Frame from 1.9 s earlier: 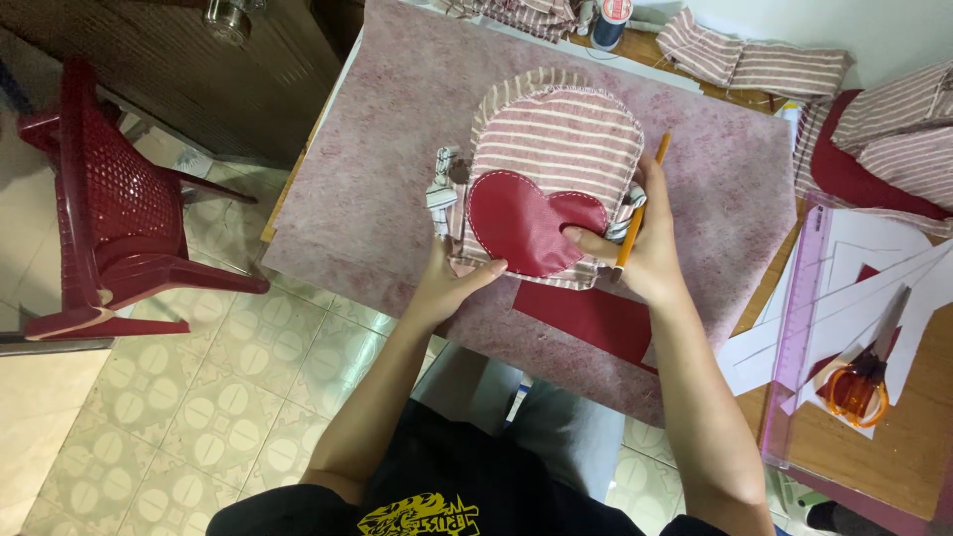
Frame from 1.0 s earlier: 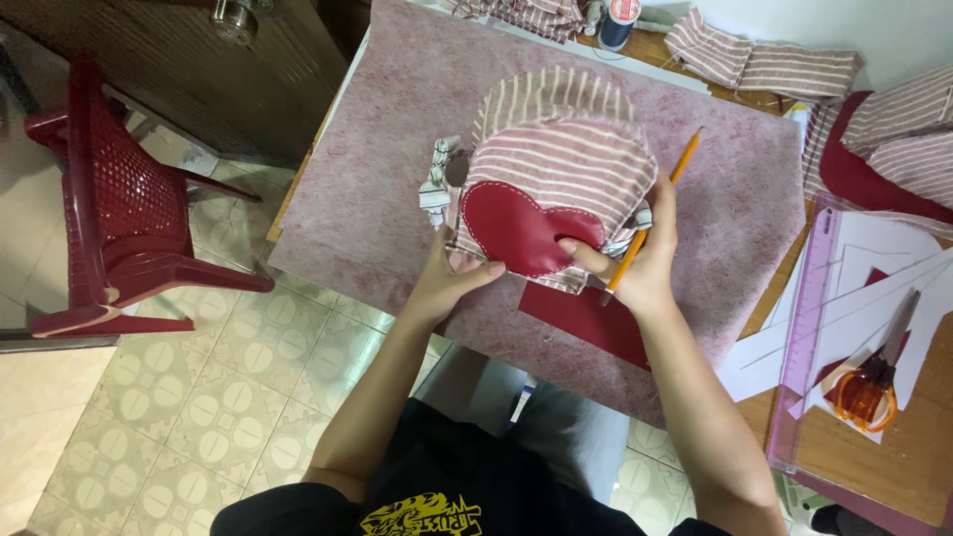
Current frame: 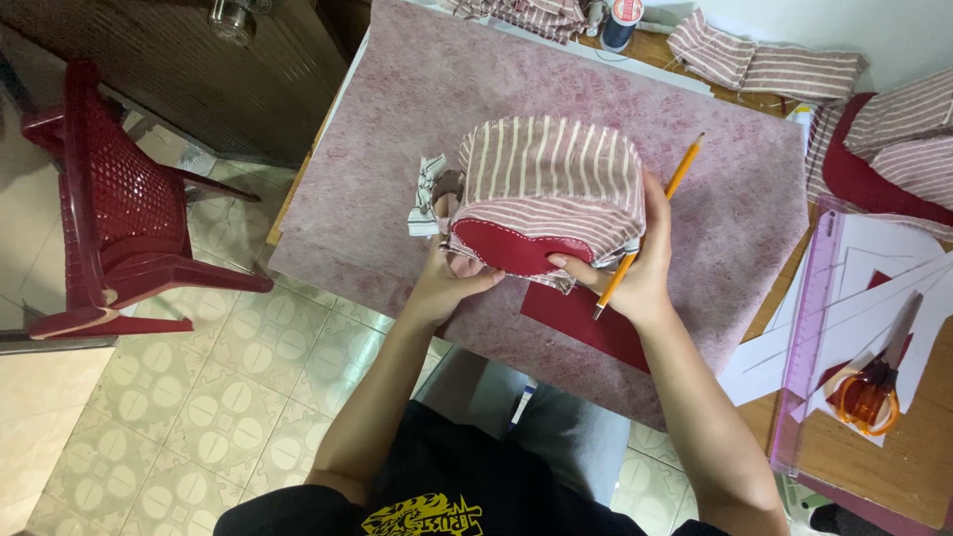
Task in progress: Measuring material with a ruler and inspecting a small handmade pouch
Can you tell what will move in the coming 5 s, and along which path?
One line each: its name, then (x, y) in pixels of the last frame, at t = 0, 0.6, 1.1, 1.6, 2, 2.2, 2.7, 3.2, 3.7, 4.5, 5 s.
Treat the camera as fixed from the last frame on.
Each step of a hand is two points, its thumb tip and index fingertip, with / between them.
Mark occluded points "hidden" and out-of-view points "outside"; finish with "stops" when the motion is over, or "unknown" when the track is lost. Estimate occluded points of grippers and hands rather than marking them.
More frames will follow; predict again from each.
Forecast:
striped fabric pouch with red heart: (545, 198) (536, 215) (543, 204) (539, 209) (538, 211) (542, 203) (573, 178) (578, 169) (583, 179) (590, 209) (596, 206)
yellow-orange pencil: (649, 226) (657, 236) (663, 231) (663, 235) (661, 236) (662, 232) (683, 221) (673, 213) (678, 215) (683, 208) (715, 163)
left hand: (501, 289)/(469, 221) (510, 262)/(499, 217) (510, 264)/(491, 239) (509, 260)/(505, 243) (504, 269)/(496, 235) (503, 272)/(495, 226) (504, 266)/(496, 224) (459, 226)/(477, 224) (481, 245)/(479, 219) (478, 259)/(469, 236) (480, 239)/(462, 235)
right hand: (565, 257)/(652, 174) (571, 264)/(652, 203) (572, 260)/(661, 194) (569, 263)/(654, 200) (572, 263)/(655, 202) (569, 261)/(660, 194) (589, 243)/(704, 166) (597, 225)/(688, 148) (629, 202)/(663, 156) (617, 196)/(666, 154) (646, 239)/(680, 216)

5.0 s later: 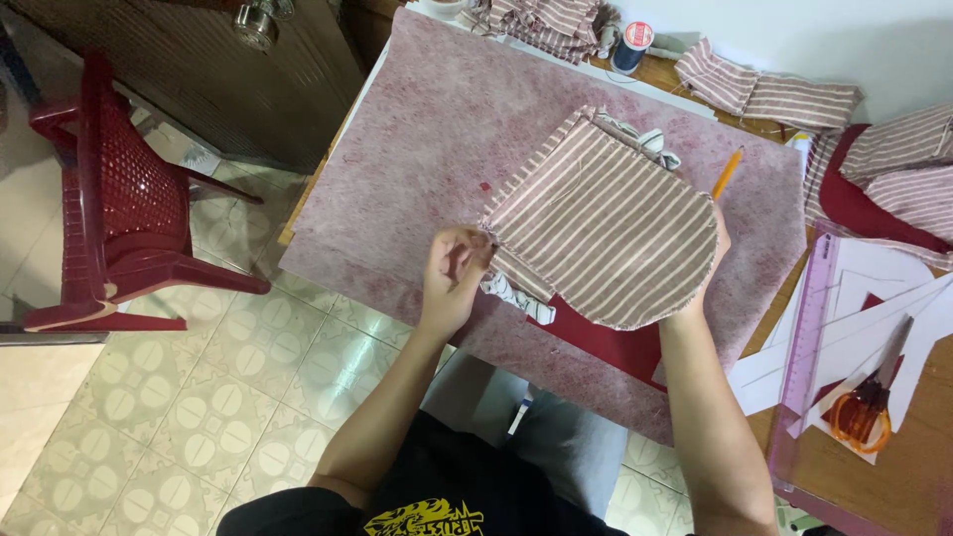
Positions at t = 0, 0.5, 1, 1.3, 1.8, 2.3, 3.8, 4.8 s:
striped fabric pouch with red heart: (603, 223) (604, 239) (591, 206) (585, 193) (578, 194) (559, 202) (569, 234) (572, 277)
yellow-orange pencil: (719, 188) (724, 187) (696, 228) (695, 232) (694, 239) (683, 245) (689, 235) (669, 242)
left hand: (489, 251)/(472, 246) (484, 260)/(460, 248) (479, 272)/(456, 205) (473, 251)/(471, 209) (513, 281)/(474, 216) (493, 263)/(459, 219) (454, 242)/(454, 208) (528, 279)/(508, 227)
right hand: (650, 258)/(684, 237) (646, 210)/(672, 196) (651, 210)/(668, 205) (647, 209)/(660, 208) (639, 217)/(656, 214) (619, 228)/(639, 220) (642, 226)/(682, 173) (623, 235)/(633, 197)

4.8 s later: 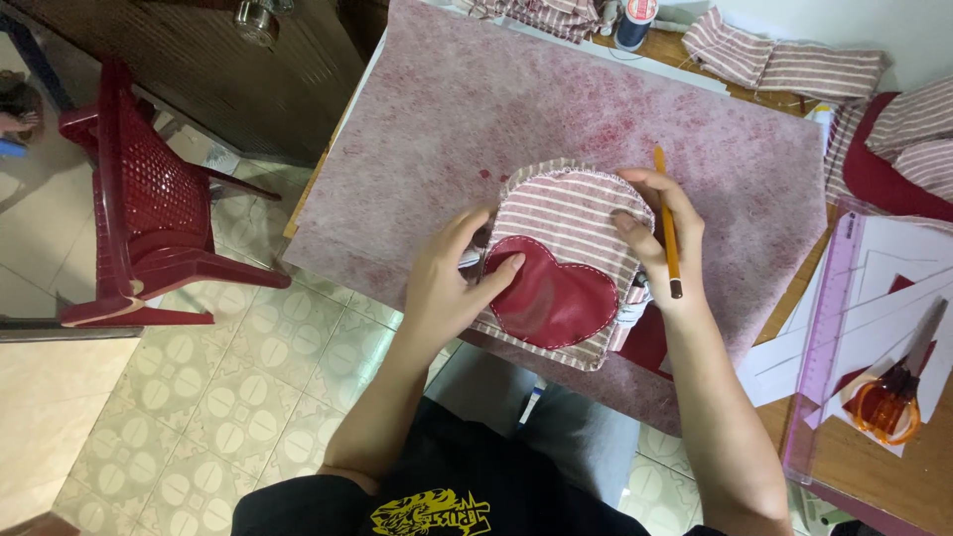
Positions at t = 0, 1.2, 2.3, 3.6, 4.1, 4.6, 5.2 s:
striped fabric pouch with red heart: (566, 261) (560, 260) (565, 258) (504, 254) (522, 231) stops
yellow-orange pencil: (667, 222) (667, 220) (666, 220) (643, 242) (641, 233) stops
left hand: (520, 263)/(498, 212) (539, 344)/(544, 324) (540, 340)/(563, 315) (517, 354)/(536, 356) (529, 317)/(530, 316) (468, 258)/(453, 236) (466, 252)/(456, 238)
right hand: (618, 216)/(630, 176) (626, 210)/(629, 176) (631, 203)/(634, 178) (594, 302)/(592, 191) (582, 263)/(604, 177) stops

